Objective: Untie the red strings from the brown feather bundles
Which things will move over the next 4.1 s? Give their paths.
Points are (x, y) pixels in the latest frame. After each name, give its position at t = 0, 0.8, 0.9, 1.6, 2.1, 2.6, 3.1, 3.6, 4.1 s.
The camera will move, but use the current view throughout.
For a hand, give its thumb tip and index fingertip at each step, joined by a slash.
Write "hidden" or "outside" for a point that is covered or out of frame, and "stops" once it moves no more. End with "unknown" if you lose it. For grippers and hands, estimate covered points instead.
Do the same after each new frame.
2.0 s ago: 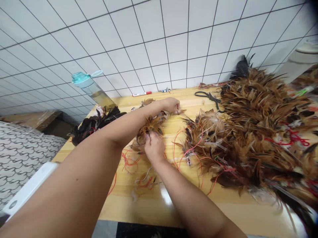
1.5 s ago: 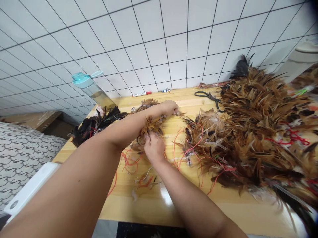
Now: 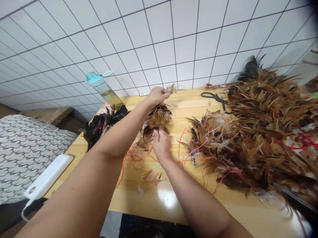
bunch of brown feathers: (157, 122) (152, 123) (151, 124) (150, 121) (150, 122) (149, 123) (147, 126) stops
left hand: (168, 96)/(166, 99) (146, 133)/(144, 136) (146, 134)/(143, 136) (145, 134)/(144, 136) (146, 135)/(145, 135) (145, 135)/(144, 135) (143, 137)/(146, 137) (142, 139)/(144, 139) (147, 137)/(145, 140)
right hand: (155, 132)/(153, 135) (149, 133)/(151, 139) (148, 134)/(152, 140) (148, 133)/(151, 137) (148, 134)/(149, 138) (148, 134)/(152, 139) (144, 136)/(152, 142) (141, 139)/(148, 145) (141, 139)/(147, 145)

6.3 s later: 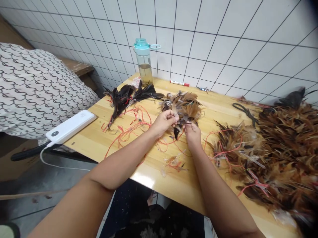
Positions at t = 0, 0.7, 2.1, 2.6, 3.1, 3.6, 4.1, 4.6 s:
left hand: (182, 118)/(177, 118) (181, 121)/(178, 123) (178, 118)/(176, 116) (181, 125)/(183, 124) (183, 122)/(178, 120) (182, 123)/(177, 121) (175, 122)/(178, 121) (177, 123)/(177, 125)

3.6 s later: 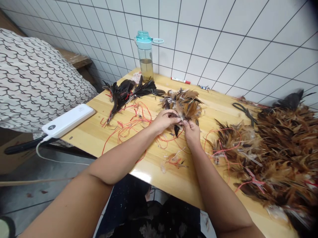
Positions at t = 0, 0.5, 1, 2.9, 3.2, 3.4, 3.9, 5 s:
bunch of brown feathers: (190, 110) (193, 109) (191, 109) hidden (201, 110) (201, 110) (198, 110) (194, 110)
left hand: (184, 120)/(178, 118) (176, 120)/(179, 118) (178, 121)/(178, 122) (178, 110)/(178, 108) (176, 107)/(175, 109) (176, 107)/(172, 110) (182, 110)/(174, 114) (182, 115)/(182, 116)

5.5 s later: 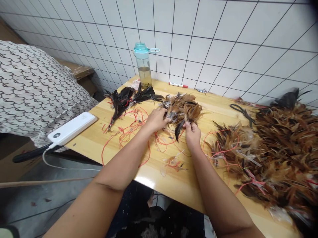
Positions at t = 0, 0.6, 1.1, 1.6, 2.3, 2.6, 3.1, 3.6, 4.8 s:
right hand: (187, 122)/(184, 126) (187, 122)/(184, 126) (187, 122)/(183, 126) (182, 124)/(182, 128) (185, 122)/(183, 126) (181, 124)/(179, 128) (182, 124)/(180, 128) (184, 125)/(181, 127) (181, 129)/(178, 132)

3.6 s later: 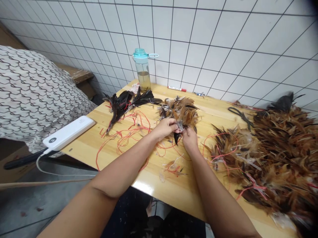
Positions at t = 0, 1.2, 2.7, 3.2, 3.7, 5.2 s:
bunch of brown feathers: (187, 118) (187, 119) (182, 115) (180, 116) (182, 114) (180, 117)

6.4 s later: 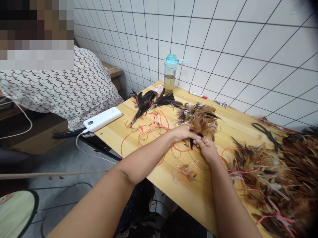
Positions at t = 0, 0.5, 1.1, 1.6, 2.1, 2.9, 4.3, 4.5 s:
bunch of brown feathers: (203, 124) (206, 122) (206, 122) (207, 122) (209, 121) (207, 121) (188, 129) (196, 123)
red string: hidden (150, 132) (150, 132) (152, 133) (161, 138) (161, 134) (153, 135) (155, 133)
left hand: (202, 140)/(200, 137) (204, 133)/(201, 130) (149, 115)/(148, 117) (149, 113)/(150, 115) (188, 125)/(191, 127) (191, 130)/(191, 132) (190, 128)/(189, 135) (191, 131)/(192, 134)
right hand: (195, 138)/(194, 143) (203, 133)/(201, 140) (200, 133)/(198, 139) unknown

